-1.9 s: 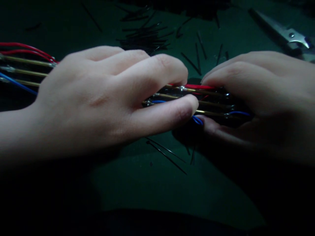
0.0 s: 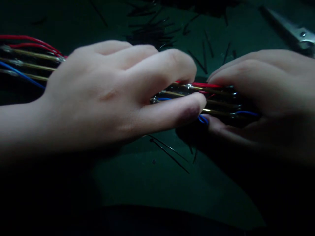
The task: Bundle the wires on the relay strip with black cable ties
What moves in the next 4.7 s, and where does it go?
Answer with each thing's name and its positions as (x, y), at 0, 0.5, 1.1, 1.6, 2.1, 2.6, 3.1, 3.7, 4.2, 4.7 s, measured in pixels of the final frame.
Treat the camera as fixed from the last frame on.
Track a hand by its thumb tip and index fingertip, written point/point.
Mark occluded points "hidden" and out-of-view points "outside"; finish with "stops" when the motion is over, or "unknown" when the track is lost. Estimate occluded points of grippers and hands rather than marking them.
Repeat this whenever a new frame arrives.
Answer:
black cable tie: (170, 156) (170, 156) (170, 156) (170, 156) (182, 162) hidden hidden hidden hidden hidden
left hand: (181, 111)/(190, 79) (161, 113)/(189, 99) (158, 109)/(158, 106) (163, 145)/(161, 142) (166, 140)/(157, 137) (172, 140)/(164, 140) (176, 134)/(184, 129) (188, 139)/(188, 131) (186, 162)/(201, 167) (196, 162)/(167, 151)
right hand: (202, 118)/(207, 97) (205, 111)/(210, 99) (206, 114)/(212, 99) (207, 112)/(219, 100) (206, 112)/(221, 102) (211, 115)/(214, 96) (206, 148)/(201, 140) (204, 147)/(204, 146) (208, 139)/(201, 142) (207, 139)/(200, 132)

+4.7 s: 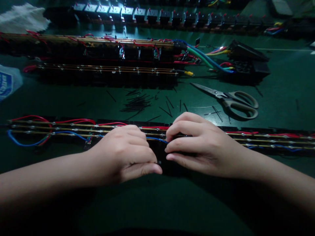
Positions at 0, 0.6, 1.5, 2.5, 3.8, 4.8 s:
left hand: (161, 168)/(151, 167) (166, 163)/(149, 163) (168, 116)/(155, 128) (166, 123)/(160, 126) (165, 125)/(170, 131) (165, 127)/(170, 130)
right hand: (168, 157)/(168, 153) (172, 166)/(165, 161) (206, 105)/(207, 110) (179, 148)/(185, 158) (174, 141)/(172, 141) (174, 141)/(172, 142)

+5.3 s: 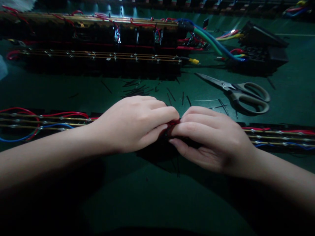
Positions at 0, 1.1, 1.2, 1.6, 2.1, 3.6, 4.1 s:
right hand: (174, 140)/(171, 139) (178, 133)/(174, 138) (179, 133)/(173, 137) (182, 130)/(175, 134) (183, 129)/(176, 132) (174, 137)/(174, 140) (174, 137)/(173, 140)

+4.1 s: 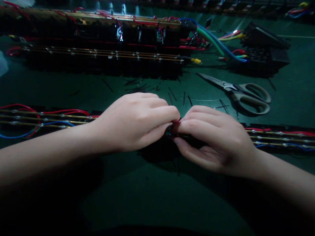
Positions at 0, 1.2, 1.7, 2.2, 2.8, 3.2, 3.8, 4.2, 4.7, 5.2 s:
left hand: (167, 121)/(168, 124) (167, 123)/(169, 125) (167, 123)/(169, 124) (168, 123)/(170, 123) (170, 124)/(170, 122) (182, 134)/(170, 118) (170, 124)/(172, 121) (170, 121)/(171, 123) (166, 115)/(170, 116) (163, 112)/(166, 117)
right hand: (175, 136)/(174, 139) (175, 137)/(173, 138) (175, 135)/(175, 141) (174, 137)/(176, 140) (172, 138)/(174, 136) (176, 140)/(178, 135) (174, 137)/(172, 138) (176, 138)/(177, 140) (179, 133)/(176, 137) (183, 127)/(180, 131)

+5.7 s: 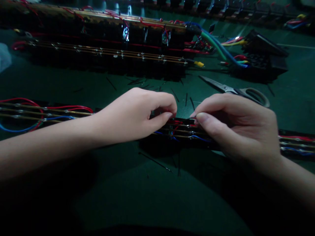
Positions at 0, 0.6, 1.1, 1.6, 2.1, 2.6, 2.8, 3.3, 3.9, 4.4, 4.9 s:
black cable tie: (190, 119) (196, 120) (212, 118) (209, 114) (198, 121) (188, 127) (184, 129) (182, 129) hidden hidden hidden
left hand: (169, 113)/(172, 118) (172, 113)/(176, 119) (167, 107)/(173, 114) (169, 109)/(173, 116) (173, 118)/(174, 121) (173, 120)/(177, 122) (173, 119)/(175, 120) stops
right hand: (195, 115)/(196, 121) (202, 112)/(202, 116) (216, 107)/(218, 112) (215, 104)/(217, 108) (184, 139)/(184, 147) (187, 134)/(187, 143) (192, 131)/(193, 136) (190, 131)/(189, 136) (187, 134)/(184, 141) (187, 134)/(184, 141) (186, 133)/(184, 139)

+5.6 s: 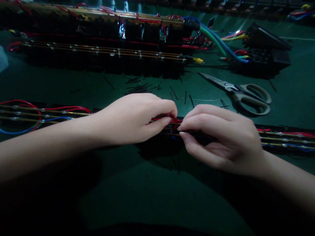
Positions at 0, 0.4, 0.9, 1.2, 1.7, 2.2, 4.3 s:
left hand: (168, 118)/(171, 122) (168, 118)/(170, 121) (168, 118)/(170, 122) (168, 120)/(170, 123) (169, 121)/(168, 123) (169, 123)/(168, 123) (172, 126)/(164, 123)

